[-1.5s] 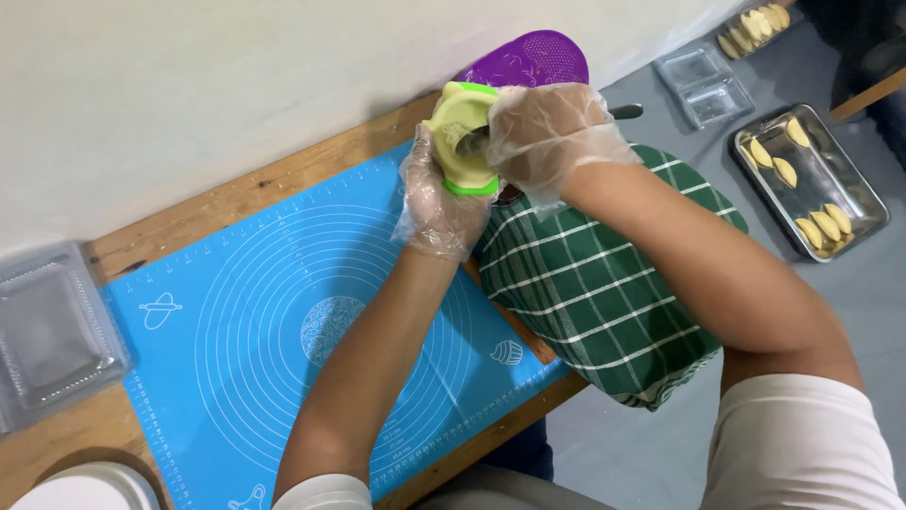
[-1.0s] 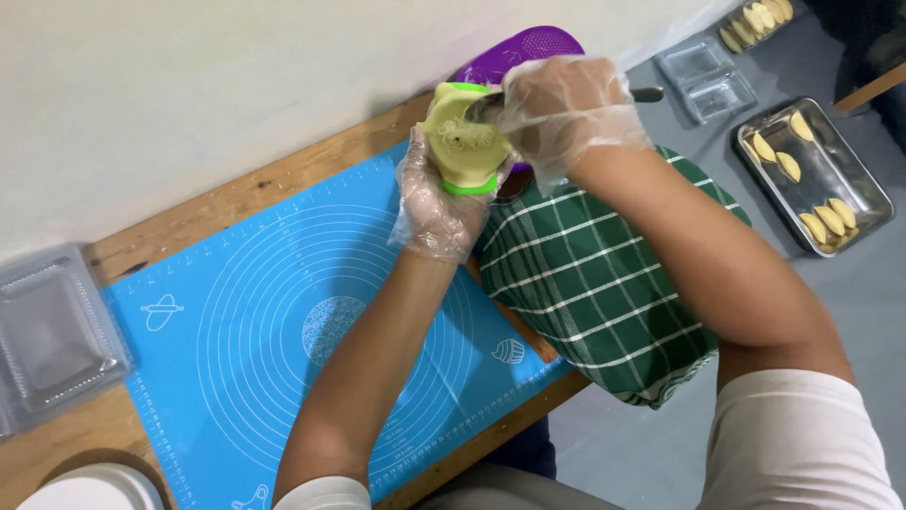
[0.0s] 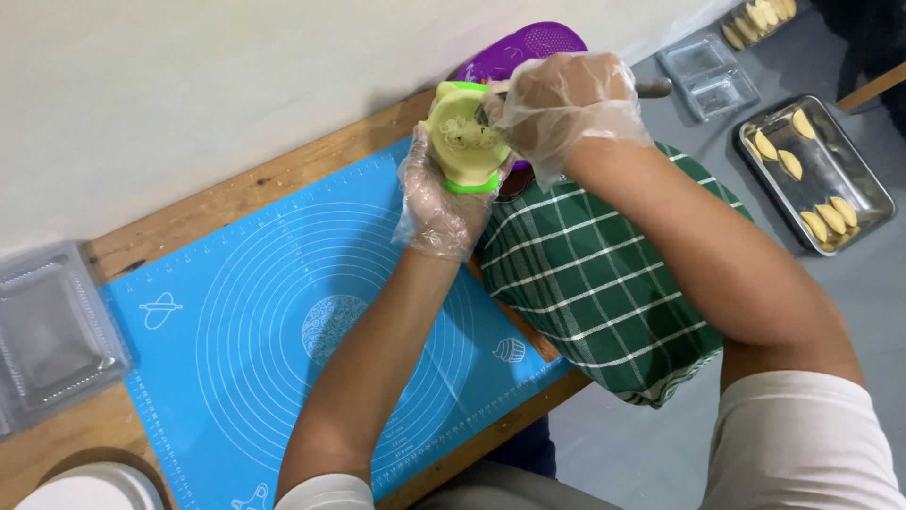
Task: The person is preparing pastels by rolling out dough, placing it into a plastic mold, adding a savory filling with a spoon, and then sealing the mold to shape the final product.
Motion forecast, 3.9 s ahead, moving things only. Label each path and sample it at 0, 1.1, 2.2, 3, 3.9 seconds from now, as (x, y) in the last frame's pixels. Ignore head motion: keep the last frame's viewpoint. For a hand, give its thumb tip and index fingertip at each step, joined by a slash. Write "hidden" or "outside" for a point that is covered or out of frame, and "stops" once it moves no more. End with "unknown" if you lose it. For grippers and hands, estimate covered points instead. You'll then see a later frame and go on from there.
green plastic pastel mold: (467, 137) (465, 138) (464, 140) (384, 205) (262, 329)
metal spoon: (563, 103) (543, 121) (548, 119) (509, 112) (509, 138)
round dough wrapper with filling: (464, 136) (458, 136) (459, 138) (383, 202) (260, 326)
left hand: (419, 121)/(458, 96) (416, 124)/(461, 98) (413, 128)/(455, 99) (321, 206)/(370, 171) (185, 349)/(233, 306)
right hand: (489, 91)/(546, 123) (508, 121)/(526, 129) (489, 119)/(517, 123) (528, 105)/(531, 89) (319, 329)/(331, 318)

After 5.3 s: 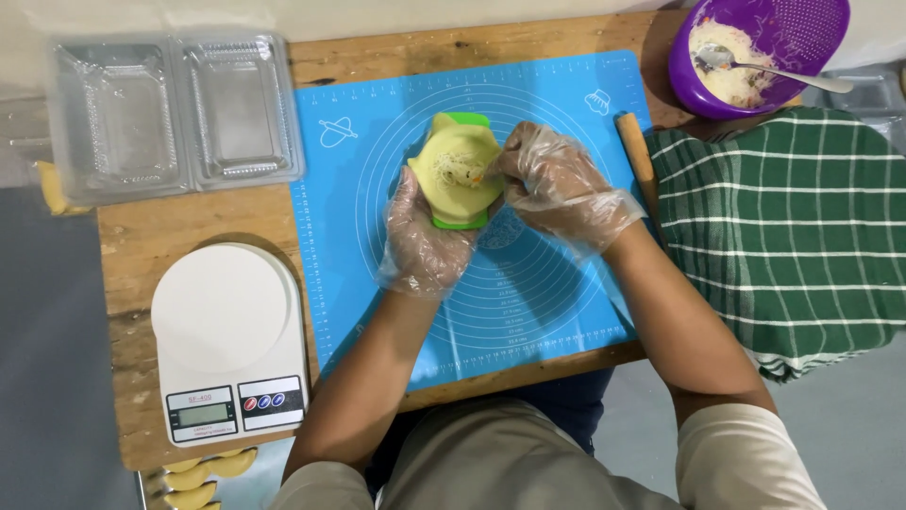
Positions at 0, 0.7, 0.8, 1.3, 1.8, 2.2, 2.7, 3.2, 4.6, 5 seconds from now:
green plastic pastel mold: (459, 171) (455, 171) (455, 170) (457, 171) (455, 171) (458, 171) (457, 171) (456, 170) (474, 189) (485, 183)
round dough wrapper with filling: (459, 170) (451, 169) (451, 167) (450, 170) (446, 169) (455, 169) (455, 170) (456, 169) (476, 186) (485, 180)
left hand: (403, 161)/(440, 148) (403, 159)/(442, 150) (402, 157)/(442, 147) (403, 158)/(444, 148) (409, 159)/(446, 151) (406, 162)/(439, 154) (401, 159)/(436, 148) (401, 163)/(435, 149) (424, 174)/(458, 163) (432, 175)/(466, 159)
right hand: (516, 175)/(499, 165) (478, 206)/(460, 189) (456, 206)/(464, 194) (469, 207)/(466, 175) (465, 200)/(469, 157) (507, 182)/(471, 155) (516, 199)/(502, 187) (511, 191)/(496, 173) (496, 138)/(496, 131) (498, 138)/(503, 126)

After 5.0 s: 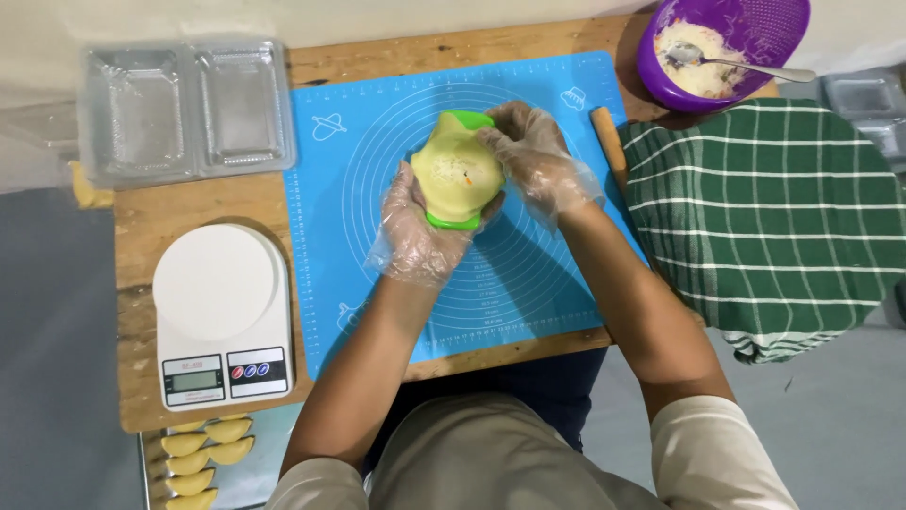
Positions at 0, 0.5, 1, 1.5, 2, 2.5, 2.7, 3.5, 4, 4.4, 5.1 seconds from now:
green plastic pastel mold: (457, 170) (451, 147) (476, 161) (494, 158) (483, 157) (482, 150) (484, 149) (475, 160) (479, 168) (472, 156) (469, 164)
round dough wrapper with filling: (457, 167) (448, 143) (465, 155) hidden hidden hidden hidden hidden hidden hidden hidden
left hand: (404, 158)/(437, 145) (412, 138)/(448, 126) (493, 180)/(467, 150) (503, 145)/(489, 150) (465, 141)/(460, 144) (460, 132)/(458, 134) (490, 132)/(477, 139) (446, 134)/(447, 144) (463, 142)/(445, 140) (486, 152)/(474, 167) (435, 138)/(434, 137)
right hand: (470, 129)/(477, 119) (456, 166)/(462, 121) (525, 108)/(497, 128) (506, 124)/(507, 150) (495, 140)/(502, 160) (495, 140)/(512, 141) (489, 139)/(502, 148) (488, 148)/(481, 133) (486, 151)/(491, 155) (477, 151)/(486, 169) (492, 131)/(491, 155)

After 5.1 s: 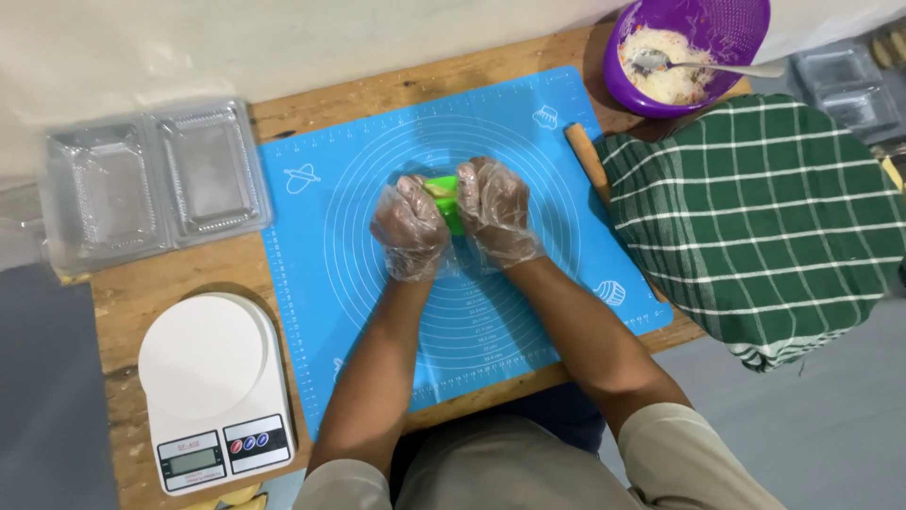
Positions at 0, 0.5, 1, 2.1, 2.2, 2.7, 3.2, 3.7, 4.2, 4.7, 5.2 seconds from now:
green plastic pastel mold: (444, 200) (441, 188) (442, 200) (447, 205) (447, 204) (445, 196) (461, 198) (458, 198) (459, 190) (450, 168) (451, 176)
round dough wrapper with filling: hidden hidden hidden hidden hidden hidden (450, 184) (447, 186) (445, 178) (443, 153) hidden
left hand: (405, 180)/(404, 180) (436, 181)/(434, 188) (391, 175)/(398, 188) (402, 181)/(401, 183) (406, 177)/(405, 182) (415, 184)/(413, 184) (413, 180)/(417, 190) (400, 179)/(408, 190) (401, 159)/(437, 162) (471, 181)/(433, 137) (471, 195)/(452, 154)
right hand: (465, 163)/(467, 186) (448, 170)/(462, 196) (471, 163)/(453, 155) (467, 172)/(471, 169) (462, 175)/(483, 195) (470, 168)/(481, 180) (485, 156)/(493, 167) (481, 170)/(490, 142) (487, 173)/(492, 184) (487, 136)/(492, 148) (460, 174)/(467, 157)

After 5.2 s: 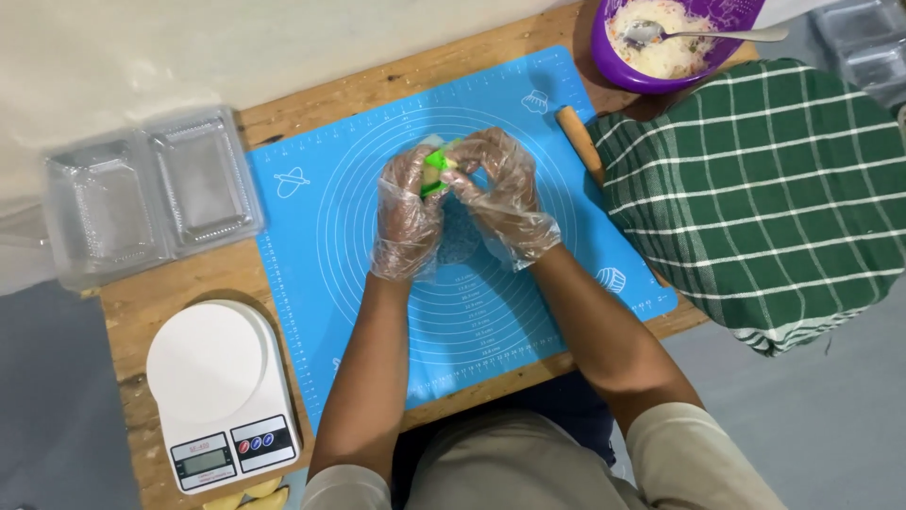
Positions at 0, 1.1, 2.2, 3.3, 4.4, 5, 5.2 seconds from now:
green plastic pastel mold: (435, 171) (425, 180) (396, 155) (422, 156) (457, 262) stops
small dough scrap: hidden (455, 169) (445, 170) (483, 144) (618, 268) hidden hidden
left hand: (456, 190)/(435, 148) (434, 155)/(411, 113) (376, 167)/(378, 150) (404, 148)/(381, 131) (587, 239)/(566, 195) (621, 211)/(585, 203) (649, 188)/(626, 209)
right hand: (440, 170)/(445, 152) (459, 173)/(442, 157) (434, 179)/(441, 170) (471, 144)/(472, 127) (617, 291)/(604, 248) (575, 313)/(587, 297) (587, 313)/(586, 278)

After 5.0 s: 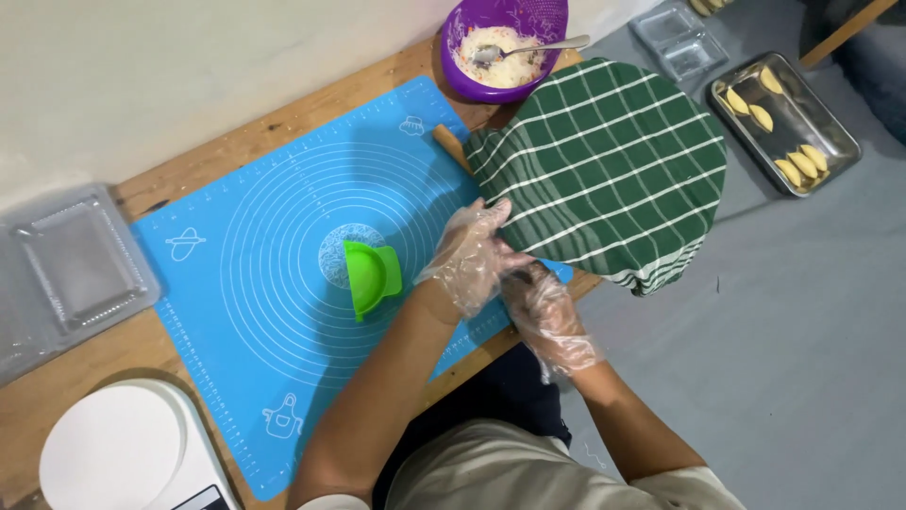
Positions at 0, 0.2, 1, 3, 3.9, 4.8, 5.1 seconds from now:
green plastic pastel mold: (371, 276) (371, 276) (371, 276) (371, 276) (372, 264) (342, 267) (304, 249)
left hand: (503, 201)/(478, 204) (514, 175)/(510, 201) (514, 195)/(522, 182) (458, 216)/(434, 211) (396, 276)/(337, 223) (371, 261)/(309, 239) (338, 254)/(293, 239)
right hand: (488, 300)/(494, 283) (494, 295)/(486, 265) (564, 309)/(600, 284) (686, 290)/(649, 260) (437, 278)/(447, 252) (329, 217)/(347, 227) (312, 189)/(319, 217)

